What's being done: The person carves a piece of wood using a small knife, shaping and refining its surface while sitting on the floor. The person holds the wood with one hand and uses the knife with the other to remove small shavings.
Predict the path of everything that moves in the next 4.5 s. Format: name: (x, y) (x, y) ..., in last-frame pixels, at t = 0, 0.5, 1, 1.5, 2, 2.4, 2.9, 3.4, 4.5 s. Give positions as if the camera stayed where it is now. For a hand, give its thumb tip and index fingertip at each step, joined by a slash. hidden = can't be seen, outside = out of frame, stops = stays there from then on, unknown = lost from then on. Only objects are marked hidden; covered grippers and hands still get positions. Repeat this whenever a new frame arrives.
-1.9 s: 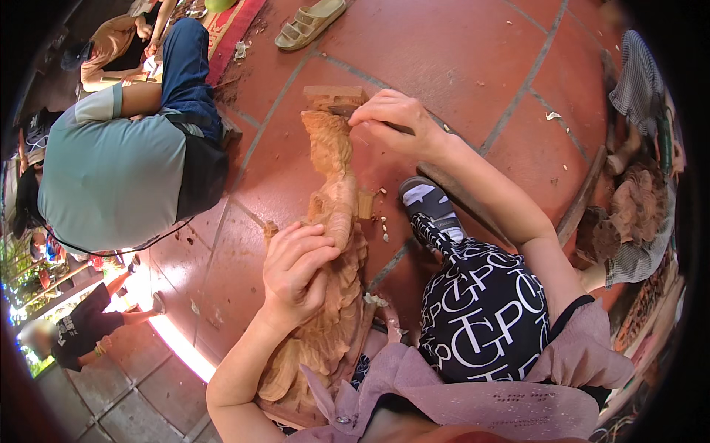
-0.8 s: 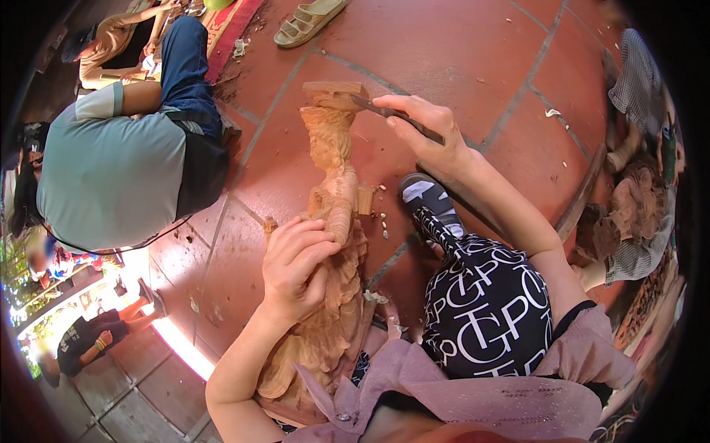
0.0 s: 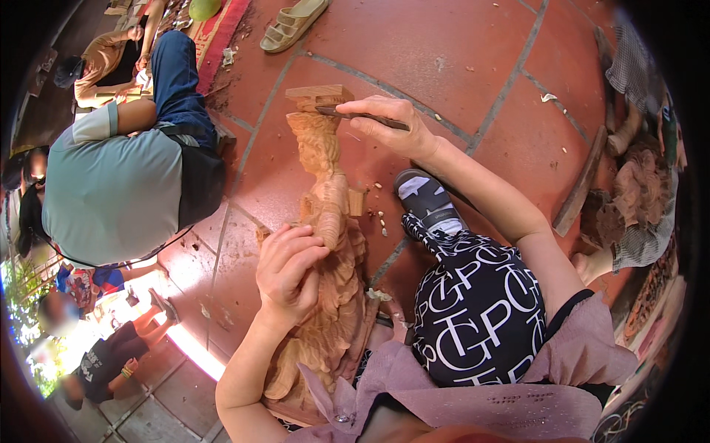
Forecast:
carved wooden statue: (322, 250) (320, 252) (319, 251) (319, 251) (317, 251) (317, 251) (318, 252) (317, 252) (301, 276)
flat dark metal carving knife: (364, 115) (377, 115) (357, 114) (358, 121) (387, 114) (375, 120) (379, 116) (373, 124) (395, 142)
left hand: (308, 263)/(323, 251) (307, 265)/(323, 251) (311, 263)/(325, 250) (311, 262)/(325, 250) (312, 263)/(325, 251) (311, 263)/(326, 250) (312, 265)/(325, 251) (312, 265)/(325, 251) (322, 261)/(330, 251)
right hand: (357, 125)/(343, 111) (356, 119)/(344, 108) (339, 113)/(330, 106) (335, 119)/(323, 115) (365, 116)/(354, 107) (355, 119)/(344, 113) (360, 120)/(349, 115) (354, 124)/(342, 122) (372, 145)/(364, 135)

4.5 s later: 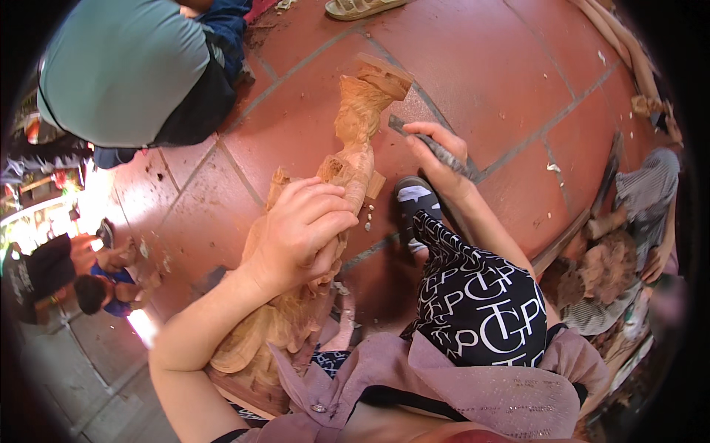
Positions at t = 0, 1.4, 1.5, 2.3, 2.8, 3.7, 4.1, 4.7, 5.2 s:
carved wooden statue: (305, 238) (295, 240) (296, 239) (284, 246) (299, 241) (300, 241) (298, 240) (293, 238) (291, 238)
flat dark metal carving knife: (433, 146) (418, 118) (419, 119) (399, 115) (450, 122) (419, 121) (415, 114) (412, 115) (393, 105)
left hand: (332, 230)/(348, 221) (280, 300)/(312, 247) (280, 301)/(313, 247) (239, 351)/(243, 303) (249, 373)/(246, 332) stops
right hand: (411, 140)/(408, 127) (405, 121)/(406, 108) (405, 121)/(406, 108) (394, 113)/(397, 106) (433, 119)/(435, 112) (403, 118)/(410, 112) (403, 112)/(409, 108) (402, 120)/(405, 110) (382, 107)/(385, 98)

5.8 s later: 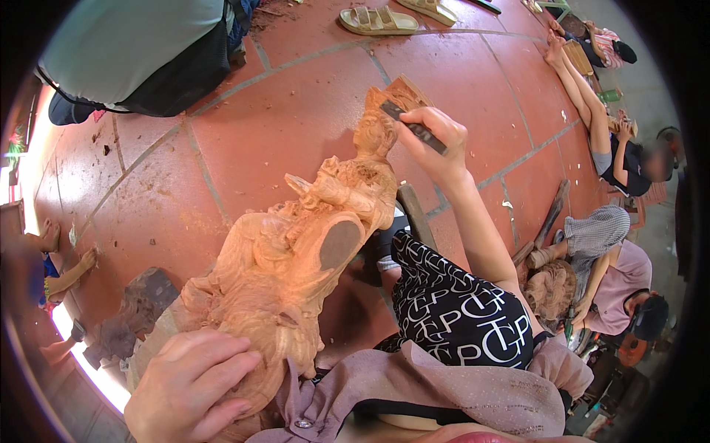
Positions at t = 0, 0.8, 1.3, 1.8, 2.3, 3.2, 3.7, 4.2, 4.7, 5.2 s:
carved wooden statue: (301, 245) (300, 246) (300, 246) (291, 311) (283, 287) (288, 273) (294, 300) (266, 282) (317, 358) (341, 377)
flat dark metal carving knife: (415, 127) (425, 124) (403, 107) (476, 232) (503, 306) (504, 332) (558, 366) (463, 314) (436, 292) (429, 301)
right hand: (403, 125)/(409, 118) (414, 117)/(417, 114) (393, 107)/(397, 106) (469, 246)/(469, 245) (495, 293)/(493, 291) (504, 326)/(507, 320) (565, 366)/(576, 348) (471, 311)/(452, 286) (435, 288)/(425, 270) (421, 302)/(412, 283)

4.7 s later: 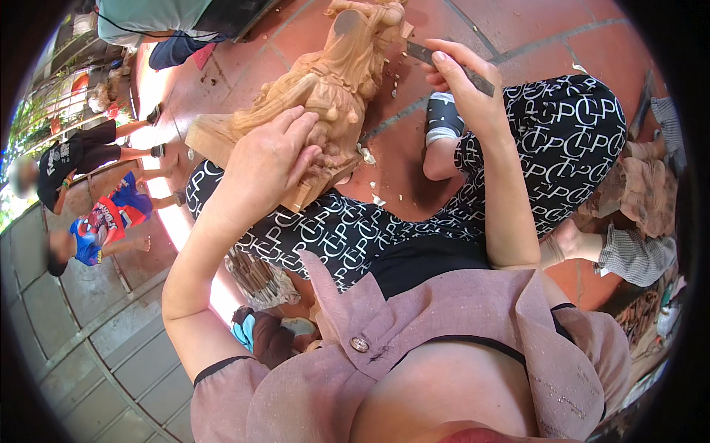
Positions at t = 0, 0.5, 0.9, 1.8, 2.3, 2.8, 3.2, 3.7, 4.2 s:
carved wooden statue: (316, 94) (327, 102) (318, 98) (318, 95) (316, 95) (303, 95) (294, 102) (282, 106) (311, 91)
flat dark metal carving knife: (450, 66) (444, 73) (410, 92) (389, 120) (384, 118) (304, 105) (341, 62) (265, 34) (206, 111)
left hand: (312, 146)/(316, 115) (264, 113)/(266, 92) (228, 101)/(229, 85) (235, 97)/(238, 83) (227, 93)/(226, 75) (233, 86)/(234, 76) (229, 80)/(231, 69) (211, 83)/(213, 61) (183, 109)/(197, 93)
right hand: (439, 55)/(428, 43) (426, 66)/(416, 52) (389, 95)/(376, 82) (377, 115)/(368, 112) (376, 118)/(364, 120) (281, 121)/(275, 119) (306, 85)/(305, 80) (285, 12)/(270, 17) (341, 15)/(326, 12)

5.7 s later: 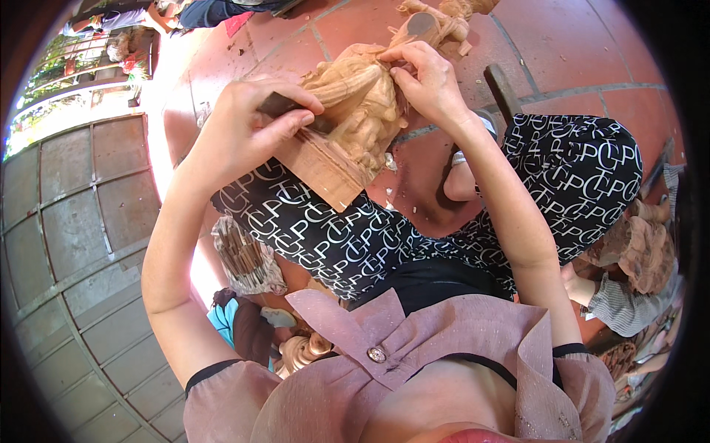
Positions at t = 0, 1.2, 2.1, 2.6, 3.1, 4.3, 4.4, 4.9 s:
flat dark metal carving knife: (286, 111) (313, 111) (314, 128) (297, 110) (300, 109) (332, 86) (341, 100) (327, 103)
left hand: (304, 113)/(312, 103) (323, 116)/(335, 109) (334, 132)/(335, 125) (321, 112)/(327, 107) (317, 108)/(322, 103) (351, 105)/(348, 97) (354, 112)/(349, 105) (348, 115)/(342, 108)

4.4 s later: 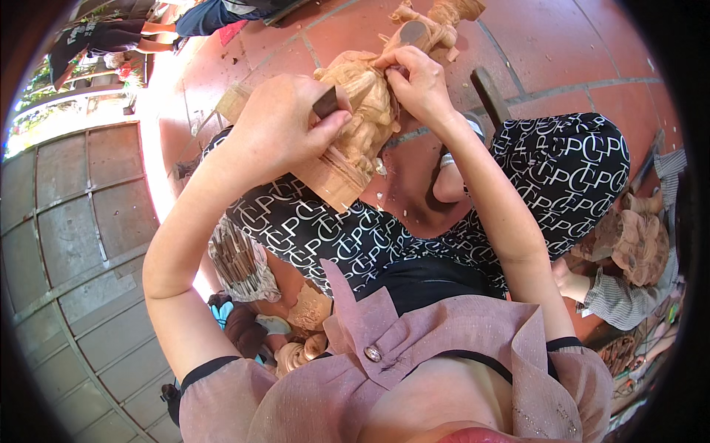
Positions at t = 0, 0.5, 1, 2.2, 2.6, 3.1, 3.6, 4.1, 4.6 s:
flat dark metal carving knife: (326, 105) (312, 109) (323, 76) (416, 100) (411, 86) (424, 89) (400, 97) (438, 93) (415, 85)
left hand: (338, 116)/(333, 111) (333, 119)/(327, 114) (349, 103)/(339, 100) (292, 48)/(294, 43) (311, 75)/(307, 66) (309, 76)/(304, 68) (309, 72)/(303, 65) stops
right hand: (390, 68)/(382, 65) (388, 68)/(380, 65) (388, 69)/(379, 65) (385, 109)/(392, 104) (383, 100)/(389, 96) (393, 101)/(393, 91) (379, 106)/(381, 97) (406, 98)/(407, 91) (379, 102)/(376, 96)

